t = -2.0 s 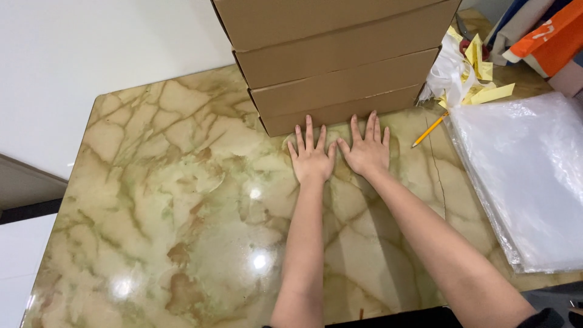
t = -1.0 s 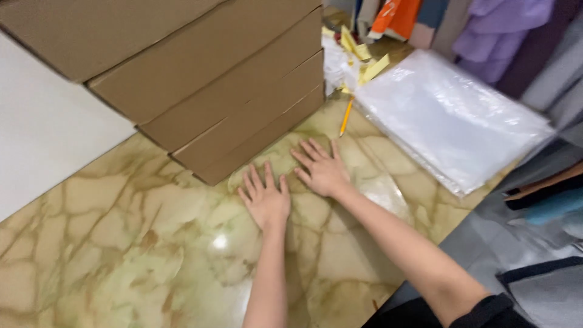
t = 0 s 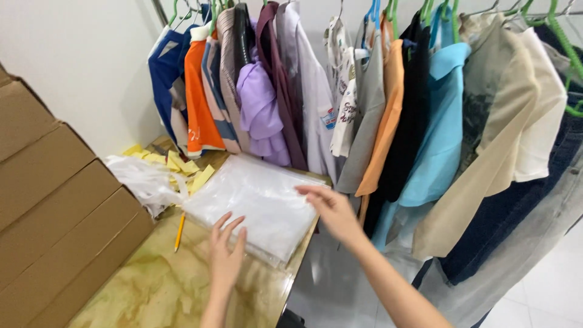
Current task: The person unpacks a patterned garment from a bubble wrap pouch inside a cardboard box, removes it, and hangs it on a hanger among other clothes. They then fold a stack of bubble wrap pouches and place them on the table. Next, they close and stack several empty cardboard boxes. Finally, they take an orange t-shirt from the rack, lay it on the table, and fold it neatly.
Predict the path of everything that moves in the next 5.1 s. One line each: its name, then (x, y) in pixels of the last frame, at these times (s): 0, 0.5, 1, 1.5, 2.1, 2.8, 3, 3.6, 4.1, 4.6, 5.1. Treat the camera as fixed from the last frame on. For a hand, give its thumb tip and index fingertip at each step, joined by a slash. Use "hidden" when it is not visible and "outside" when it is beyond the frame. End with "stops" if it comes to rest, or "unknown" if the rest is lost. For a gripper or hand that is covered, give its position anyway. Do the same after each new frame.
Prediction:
light orange printed t-shirt: (386, 128) (384, 134) (384, 133) (384, 126) (389, 128) (397, 146) (397, 148) (438, 184) (430, 248) (384, 237) (357, 213)
green plastic hanger: (393, 18) (393, 18) (393, 18) (393, 18) (393, 18) (393, 18) (393, 18) (393, 18) (393, 18) (397, 40) (408, 68)
left hand: (243, 230)/(245, 219) (384, 157)/(391, 148) (396, 133)/(404, 126) (393, 120)/(401, 113) (397, 129)/(404, 120) (399, 138)/(406, 131) (391, 142)/(397, 135) (436, 157)/(442, 132) (468, 171)/(445, 136) (419, 147)/(416, 152) (385, 146)/(388, 147)
right hand: (307, 196)/(297, 189) (392, 59)/(408, 29) (392, 69)/(402, 51) (391, 67)/(408, 66) (395, 103)/(396, 81) (432, 93)/(425, 94) (430, 96)/(428, 90) (478, 126)/(465, 116) (455, 178)/(438, 157) (403, 73)/(410, 26) (407, 144)/(387, 143)

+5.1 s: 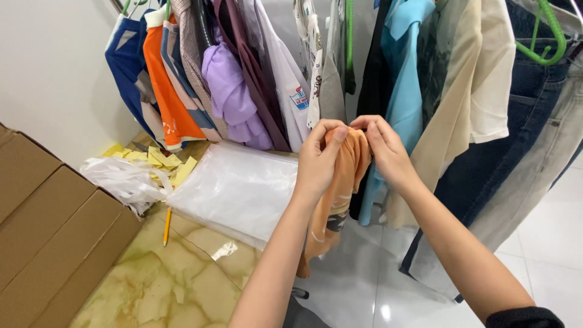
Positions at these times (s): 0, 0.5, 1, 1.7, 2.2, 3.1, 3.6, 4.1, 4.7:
light orange printed t-shirt: (337, 191) (355, 217) (376, 215) (363, 228) (397, 221) (427, 203) (422, 210) (426, 207) (407, 232)
left hand: (343, 125)/(347, 126) (330, 140)/(330, 141) (362, 177)/(362, 172) (374, 172)/(376, 166) (368, 240)/(347, 225) (331, 188)/(343, 216) (345, 232)/(349, 235) (349, 237)/(335, 235) (340, 193)/(340, 199)
right hand: (370, 120)/(351, 120) (385, 153)/(378, 148) (397, 162)/(391, 152) (375, 157)/(363, 163) (396, 167)/(394, 166) (501, 137)/(499, 138) (497, 138)/(495, 140) (501, 130)/(502, 132) (496, 202)/(501, 208)

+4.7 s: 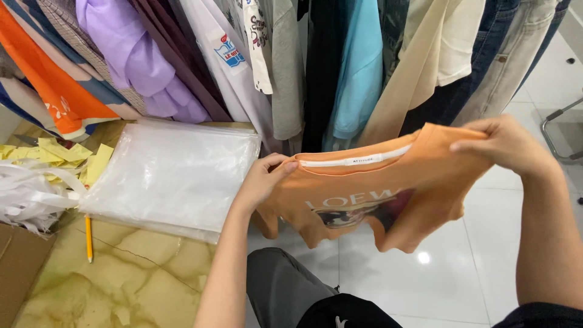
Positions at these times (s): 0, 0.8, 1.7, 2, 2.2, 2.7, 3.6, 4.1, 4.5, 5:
light orange printed t-shirt: (369, 191) (375, 195) (389, 192) (375, 203) (367, 207) (366, 194) (370, 207) (367, 195) (363, 190) (369, 204)
left hand: (296, 163)/(298, 168) (374, 151)/(371, 153) (306, 142)/(310, 147) (310, 159)/(312, 166) (315, 167)/(321, 171) (311, 157)/(317, 161) (335, 173)/(346, 163) (373, 177)/(371, 166) (358, 172)/(361, 163) (369, 182)/(373, 166)
right hand: (448, 148)/(452, 152) (398, 163)/(396, 156) (484, 157)/(474, 155) (437, 158)/(420, 162) (418, 170)/(402, 170) (421, 159)/(417, 158) (415, 158)/(414, 160) (358, 181)/(361, 173) (374, 171)/(379, 146) (377, 163)/(376, 162)

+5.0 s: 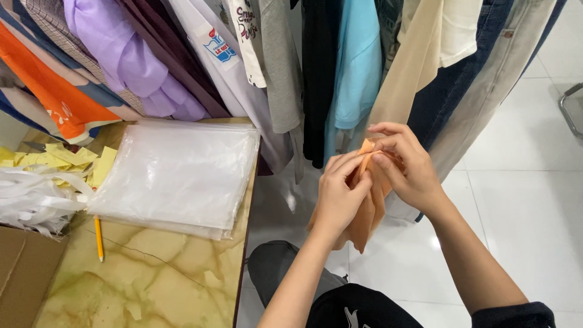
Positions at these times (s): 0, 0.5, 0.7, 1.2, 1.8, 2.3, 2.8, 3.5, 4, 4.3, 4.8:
light orange printed t-shirt: (367, 196) (372, 195) (370, 197) (378, 199) (379, 180) (376, 178) (381, 172) (388, 175) (379, 169) (385, 154) (360, 185)
left hand: (367, 173)/(371, 156) (366, 174)/(381, 164) (366, 172)/(369, 159) (363, 160)/(364, 157) (348, 185)/(345, 182) (318, 181)/(329, 177) (360, 196)/(350, 190) (340, 200)/(337, 200) (300, 176)/(301, 175) (318, 179)/(313, 179) (251, 175)/(251, 178)
right hand: (374, 153)/(373, 152) (378, 174)/(382, 142) (360, 179)/(378, 140) (357, 151)/(366, 140) (377, 132)/(393, 121) (391, 106)/(404, 109) (378, 109)/(388, 116) (396, 113)/(409, 114) (440, 119)/(443, 114) (463, 102)/(464, 95) (469, 79)/(476, 81)

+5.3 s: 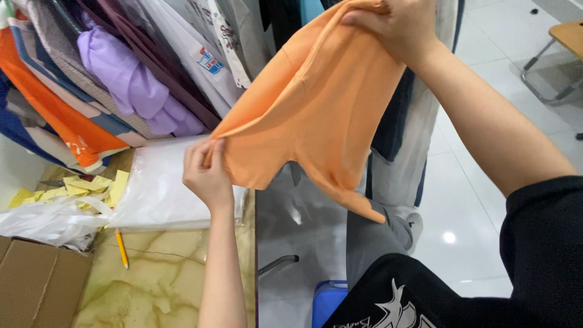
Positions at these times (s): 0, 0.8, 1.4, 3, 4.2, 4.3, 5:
light orange printed t-shirt: (323, 114) (306, 152) (295, 184) outside outside outside outside
left hand: (221, 140)/(221, 144) (244, 187)/(242, 188) (238, 233)/(237, 235) unknown

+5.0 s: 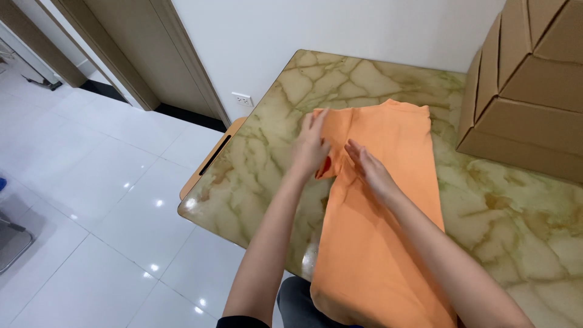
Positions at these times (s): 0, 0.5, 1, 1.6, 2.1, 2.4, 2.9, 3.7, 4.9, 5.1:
light orange printed t-shirt: (383, 214) (387, 226) (385, 215) (384, 205) (383, 210) (385, 198) (388, 188) (385, 207) (381, 233) (381, 236)
left hand: (326, 145)/(329, 110) (369, 164)/(375, 150) (353, 167)/(343, 147) (353, 162)/(349, 142) (344, 160)/(345, 136) (357, 125)/(348, 115) (355, 116)/(359, 109) (358, 130)/(365, 112) (353, 157)/(352, 143) (354, 158)/(352, 145)
right hand: (362, 148)/(351, 142) (401, 173)/(421, 157) (399, 128)/(400, 121) (363, 105)/(369, 100) (398, 115)/(404, 107) (401, 119)/(404, 109) (408, 119)/(414, 99) (418, 138)/(427, 122) (414, 157)/(425, 144) (411, 164)/(413, 151)

